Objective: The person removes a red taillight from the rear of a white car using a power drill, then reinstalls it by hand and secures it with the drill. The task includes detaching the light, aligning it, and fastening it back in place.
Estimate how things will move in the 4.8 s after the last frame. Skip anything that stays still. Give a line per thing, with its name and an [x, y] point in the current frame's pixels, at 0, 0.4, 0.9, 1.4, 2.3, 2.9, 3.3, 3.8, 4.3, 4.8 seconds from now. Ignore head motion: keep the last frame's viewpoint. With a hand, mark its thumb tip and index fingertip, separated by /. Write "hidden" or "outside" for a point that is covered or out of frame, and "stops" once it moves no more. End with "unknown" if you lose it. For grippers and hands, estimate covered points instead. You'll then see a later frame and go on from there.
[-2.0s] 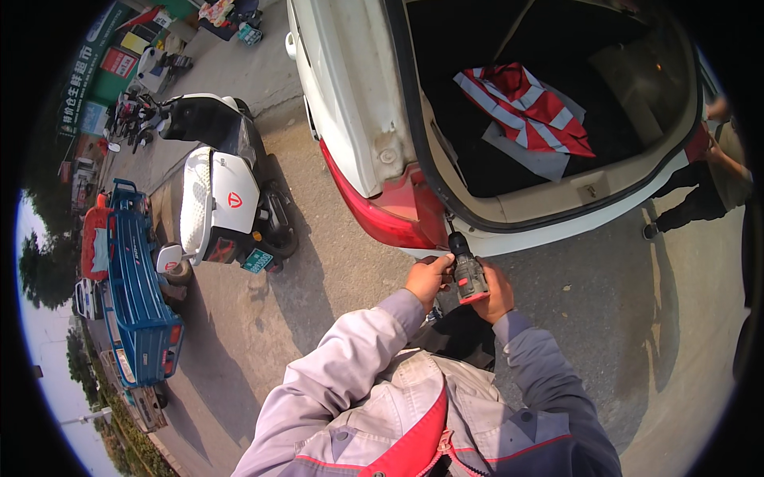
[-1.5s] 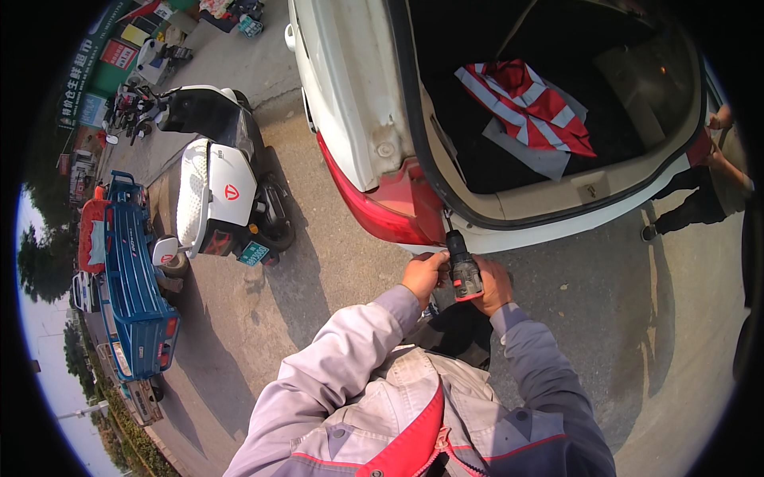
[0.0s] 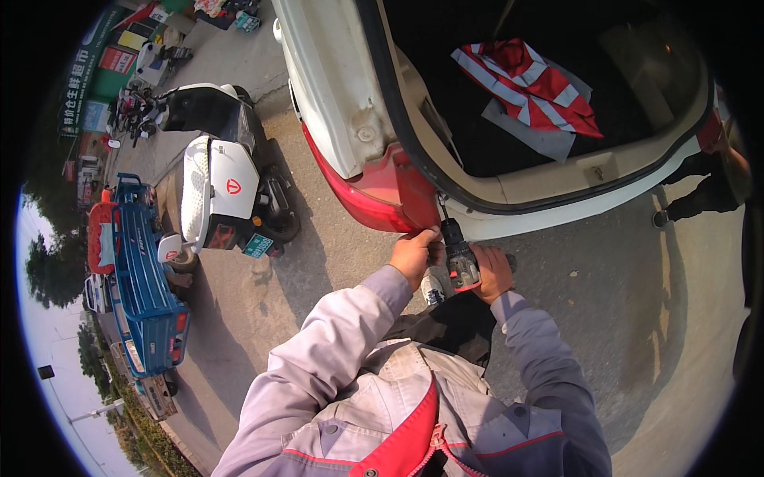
black and red cordless drill: [460, 259] [458, 261] [461, 267] [494, 295] [580, 284] [543, 158] [536, 149] stops
handful of small bulbs and screws: hidden hidden hidden [423, 254] [509, 273] [546, 245] [536, 258] [547, 265] [559, 275] [643, 226]
small metal piece: hidden hidden hidden hidden hidden hidden [578, 265] [557, 269] [596, 259] [668, 235]
left hand: [435, 228]/[439, 235] [434, 227]/[438, 238] [434, 228]/[439, 234] [428, 238]/[433, 239] [507, 255]/[511, 261] [545, 231]/[547, 238] [533, 249]/[533, 260] [535, 256]/[533, 273] [551, 263]/[556, 278] [637, 210]/[647, 217]
right hand: [461, 274]/[472, 243] [459, 275]/[470, 244] [464, 279]/[473, 249] [488, 308]/[504, 287] [570, 305]/[586, 285] [553, 175]/[550, 164] [576, 264]/[575, 267] [554, 271]/[556, 273] [578, 270]/[578, 271] [665, 241]/[669, 232]

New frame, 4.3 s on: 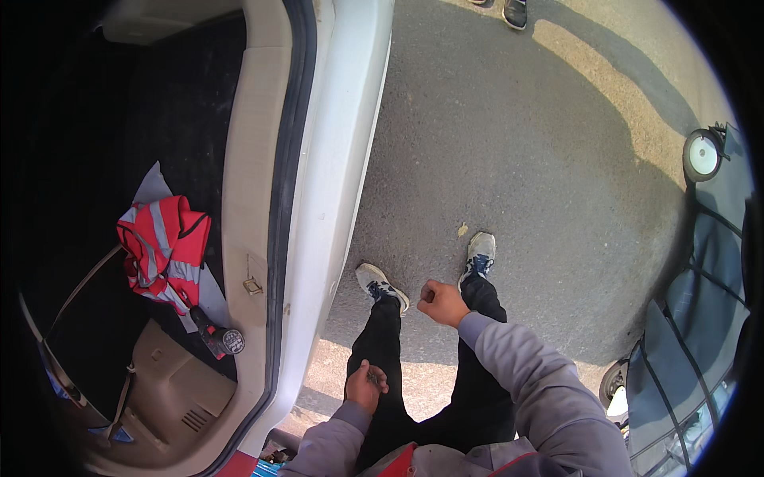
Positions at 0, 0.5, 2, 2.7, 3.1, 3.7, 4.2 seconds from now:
handful of small bulbs and screws: [375, 377] [312, 413] hidden [222, 338] [211, 339] [204, 331] [204, 331]
small metal piece: [430, 271] [342, 453] hidden hidden hidden hidden hidden
left hand: [363, 360]/[379, 373] [278, 400]/[295, 405] [236, 413]/[232, 404] [205, 340]/[217, 326] [192, 348]/[208, 324] [222, 378]/[229, 367] outside
right hand: [419, 304]/[425, 298] [346, 461]/[328, 459] [238, 437]/[230, 433] [208, 340]/[206, 333] [211, 330]/[211, 320] [205, 320]/[204, 318] [267, 448]/[275, 435]

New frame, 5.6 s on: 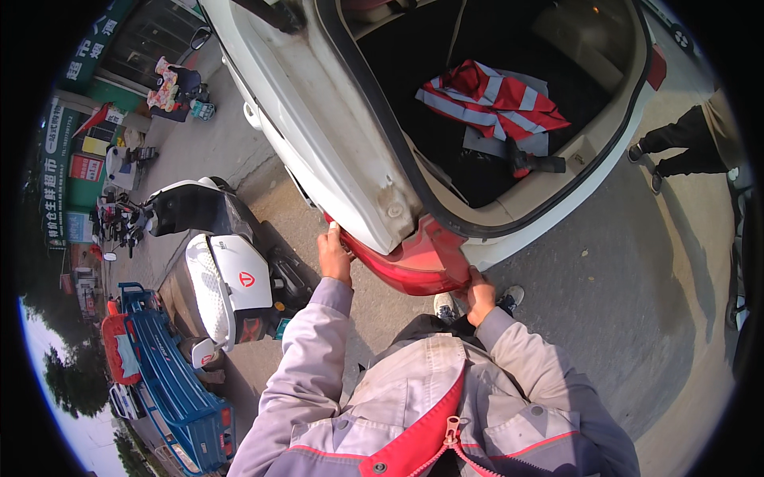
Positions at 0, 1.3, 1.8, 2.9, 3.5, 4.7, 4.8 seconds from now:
red taillight: [412, 262] [406, 293] [410, 290] [393, 295] [389, 298] [380, 295] [379, 295]
gray bulb socket: hidden [403, 283] [403, 283] [415, 275] stops
left hand: [331, 224]/[341, 231] [352, 288]/[342, 265] [353, 285]/[344, 259] [363, 279]/[350, 255] [365, 277]/[353, 253] [347, 270]/[344, 253] [349, 270]/[342, 256]
right hand: [472, 266]/[466, 271] [482, 277]/[476, 267] [504, 268]/[492, 269] [398, 289]/[415, 279] [397, 281]/[413, 278] [412, 274]/[409, 268] [414, 282]/[411, 271]

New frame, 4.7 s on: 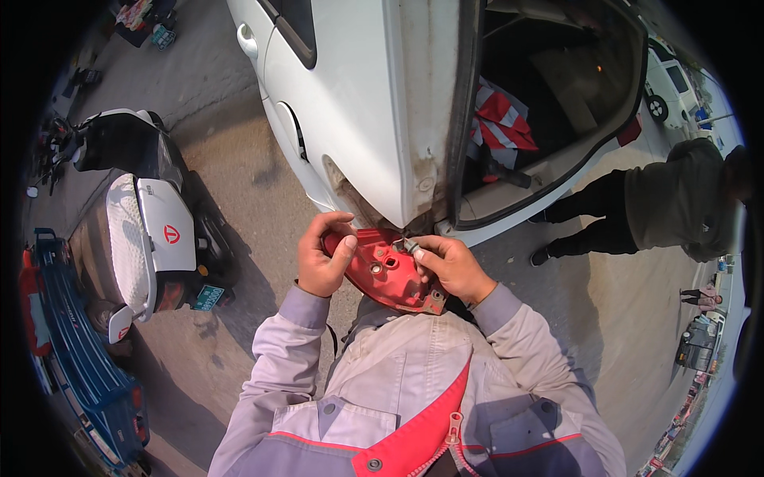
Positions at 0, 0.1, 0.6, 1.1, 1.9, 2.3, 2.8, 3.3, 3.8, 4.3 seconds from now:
red taillight: [387, 271] [386, 270] [395, 278] [402, 278] [393, 270] [389, 267] [397, 268] [394, 261] [397, 255] [401, 256]
gray bulb socket: [412, 248] [411, 251] [405, 249] [409, 257] [402, 248] [377, 246] [382, 248] [353, 235] hidden hidden
small darkened bulb: [400, 242] [399, 245] [398, 243] [401, 249] hidden hidden [448, 256] [502, 321] [498, 349] hidden
left hand: [351, 238]/[348, 218] [353, 238]/[348, 220] [373, 251]/[376, 238] [384, 262]/[383, 241] [391, 266]/[399, 245] [377, 253]/[377, 234] [382, 253]/[380, 235] [358, 245]/[359, 226] [361, 238]/[361, 219] [360, 239]/[360, 220]
right hand: [415, 252]/[405, 246] [415, 261]/[405, 249] [411, 254]/[406, 241] [417, 261]/[408, 247] [406, 260]/[403, 242] [414, 262]/[410, 239] [455, 257]/[439, 250] [497, 318]/[492, 322] [494, 343]/[487, 346] [496, 342]/[492, 348]

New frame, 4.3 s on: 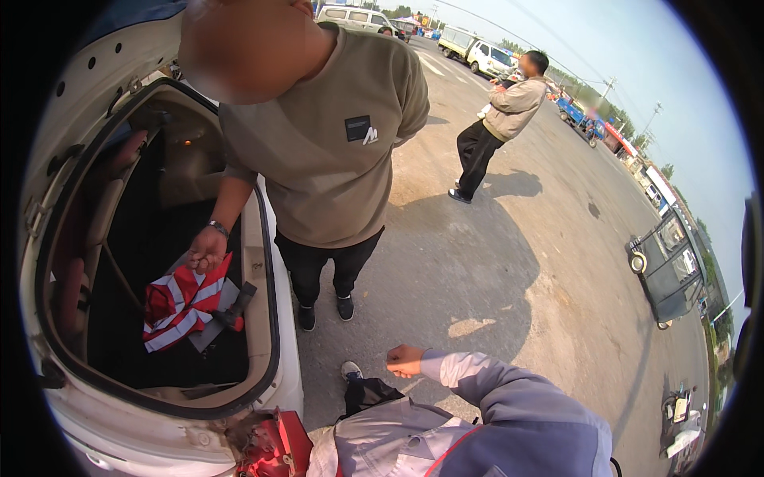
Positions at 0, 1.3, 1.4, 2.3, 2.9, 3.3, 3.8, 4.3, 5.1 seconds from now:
red taillight: [275, 447] [272, 460] [272, 460] [273, 471] stops
right hand: [388, 367]/[394, 370] [225, 286]/[218, 266] [222, 285]/[215, 268] [258, 461]/[250, 460] [258, 465]/[250, 466] [260, 465]/[251, 466] [264, 466]/[255, 460] [274, 463]/[252, 453] [247, 461]/[251, 453]

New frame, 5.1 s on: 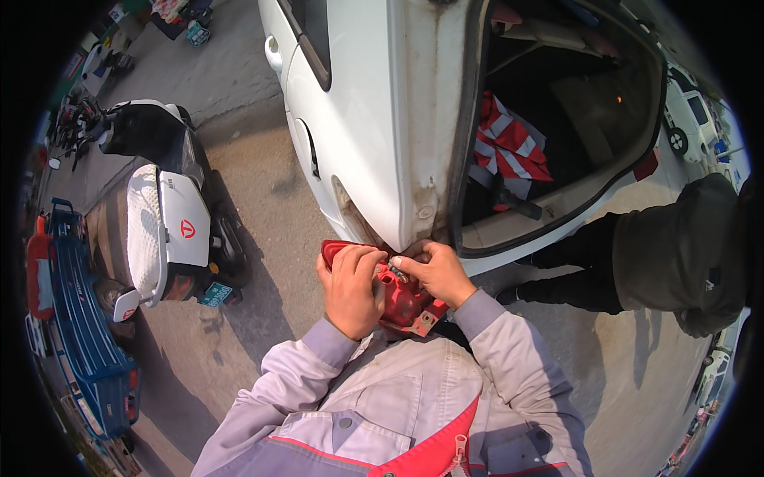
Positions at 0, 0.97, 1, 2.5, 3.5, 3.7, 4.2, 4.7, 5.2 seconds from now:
red taillight: [396, 296] [388, 302] [388, 302] [378, 294] [386, 296] [389, 297] [388, 294] stops
left hand: [376, 282]/[382, 254] [366, 289]/[378, 260] [363, 290]/[378, 260] [329, 264]/[329, 233] [350, 259]/[360, 233] [352, 261]/[360, 237] [326, 257]/[341, 233] stops
right hand: [397, 261]/[402, 260] [390, 273]/[391, 259] [390, 274]/[391, 259] [390, 281]/[386, 272] [399, 281]/[399, 273] [399, 280]/[405, 276] [397, 277]/[395, 270] stops

